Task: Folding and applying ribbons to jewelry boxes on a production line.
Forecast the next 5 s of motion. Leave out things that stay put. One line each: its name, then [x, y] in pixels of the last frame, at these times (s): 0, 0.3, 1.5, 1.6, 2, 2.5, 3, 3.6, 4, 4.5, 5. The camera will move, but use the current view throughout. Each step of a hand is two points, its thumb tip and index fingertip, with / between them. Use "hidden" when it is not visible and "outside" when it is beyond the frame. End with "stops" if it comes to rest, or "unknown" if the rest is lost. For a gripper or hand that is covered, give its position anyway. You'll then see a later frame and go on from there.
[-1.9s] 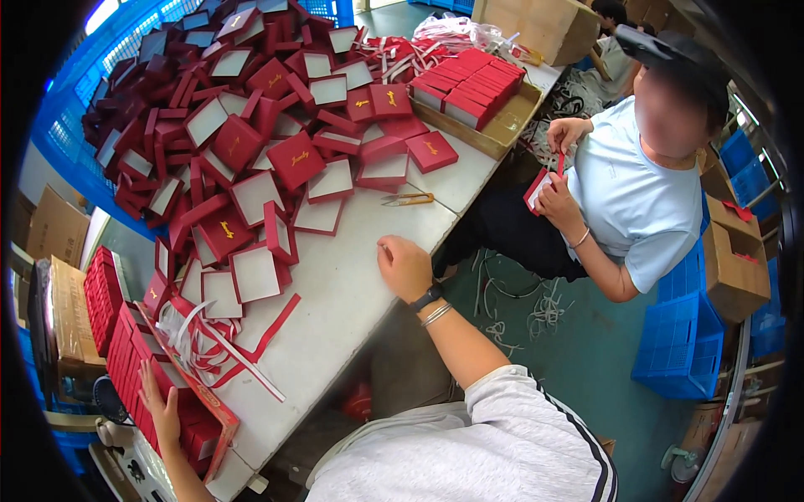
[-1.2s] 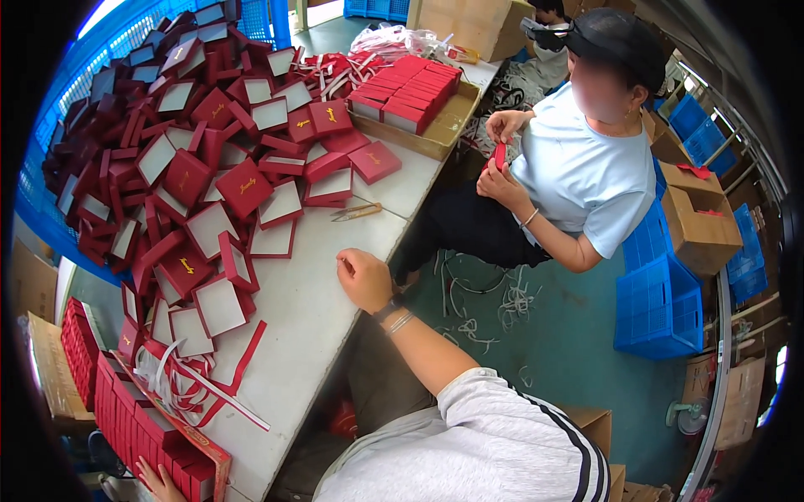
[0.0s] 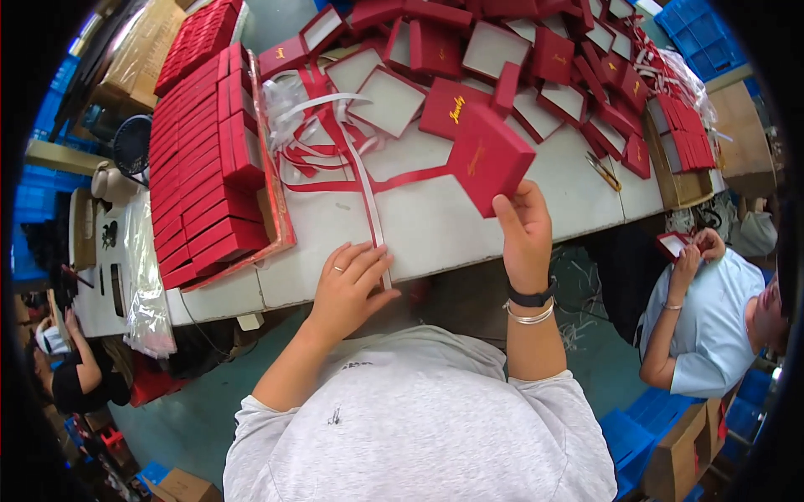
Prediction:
red jewelry box lid: [489, 158] [490, 202] stops
red adhesive ribbon strip: [369, 205] [376, 220] [524, 316] [517, 317] [479, 306] [482, 298] [456, 330] [460, 304] [420, 244] [442, 261] [384, 288]
white ribbon backing strip: hidden hidden hidden hidden hidden hidden hidden [498, 271] [533, 252] [584, 309] [523, 390]
left hand: [389, 287]/[387, 256] [389, 302]/[399, 290] [505, 336]/[520, 309] [514, 335]/[528, 311] [480, 324]/[488, 317] [469, 328]/[477, 311] [441, 308]/[447, 292] [429, 299]/[435, 295] [345, 259]/[351, 259] [317, 243]/[324, 240] [401, 324]/[439, 324]
right hand: [488, 194]/[493, 185] [488, 242]/[495, 221] [560, 341]/[520, 358] [550, 344]/[511, 364] [496, 337]/[479, 343] [486, 325]/[489, 314] [453, 300]/[454, 291] [510, 270]/[503, 265] [587, 262]/[581, 257] [628, 330]/[626, 331] [529, 404]/[527, 410]

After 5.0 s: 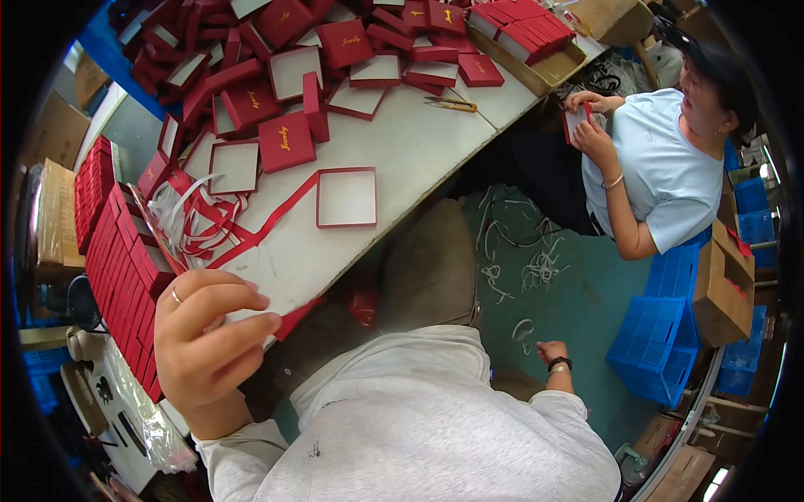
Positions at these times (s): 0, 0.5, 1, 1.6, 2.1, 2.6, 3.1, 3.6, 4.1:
red jewelry box lid: [345, 197] [345, 197] [345, 197] [302, 218] [328, 296] [359, 313] [362, 310] [276, 268] [292, 257]
red adhesive ribbon strip: [294, 319] [414, 305] [529, 285] [515, 291] [421, 292] [416, 293] [413, 276] [432, 257] [337, 293]
left hand: [255, 334]/[267, 319] [434, 385]/[479, 382] [352, 209]/[337, 191] [251, 266]/[269, 232] [357, 361]/[347, 292] [402, 350]/[402, 299] [389, 382]/[392, 334] [290, 318]/[284, 276] [324, 301]/[326, 278]
right hand: [537, 341]/[539, 347] [442, 357]/[405, 334] [632, 285]/[607, 287] [534, 282]/[521, 286] [423, 265]/[416, 274] [412, 261]/[401, 264] [417, 274]/[415, 281] [436, 221]/[427, 224] [347, 295]/[355, 288]

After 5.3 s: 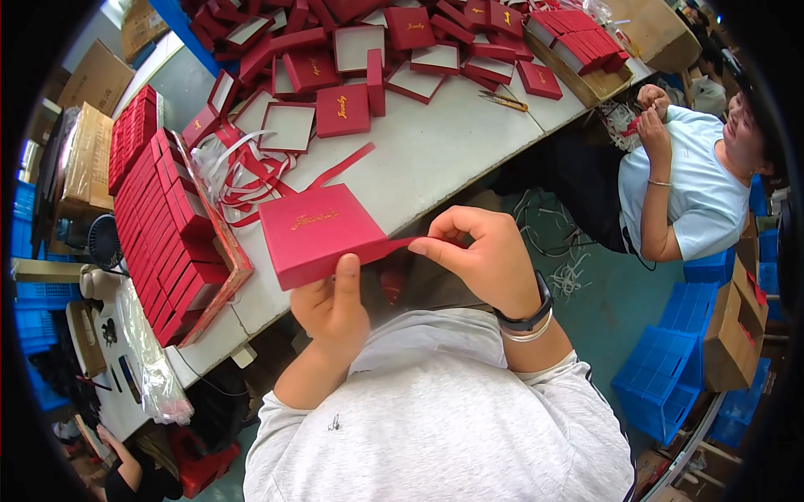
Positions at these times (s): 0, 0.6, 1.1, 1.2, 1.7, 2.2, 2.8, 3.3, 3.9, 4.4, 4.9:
red jewelry box lid: [322, 232] [318, 235] [335, 234] [333, 233] [354, 237] [348, 222] [339, 219] [294, 214] [282, 203] [261, 207] [267, 203]
red adhesive ribbon strip: [392, 246] [398, 251] [382, 245] [378, 242] [407, 239] [385, 264] [385, 265] [351, 256] [322, 263] [333, 231] [342, 217]
left hand: [349, 263]/[349, 240] [304, 289]/[324, 262] [297, 273]/[320, 240] [288, 268]/[311, 237] [286, 242]/[307, 233] [267, 234]/[309, 210] [354, 277]/[344, 242] [291, 263]/[281, 240] [278, 224]/[277, 223] [256, 230]/[253, 227] [258, 237]/[259, 237]
right hand: [419, 246]/[435, 240] [427, 221]/[429, 222] [391, 226]/[400, 224] [394, 222]/[406, 222] [411, 218]/[414, 223] [384, 256]/[400, 249] [377, 270]/[384, 255] [397, 257]/[408, 250] [356, 301]/[369, 289] [406, 237]/[416, 234] [426, 200]/[439, 204]

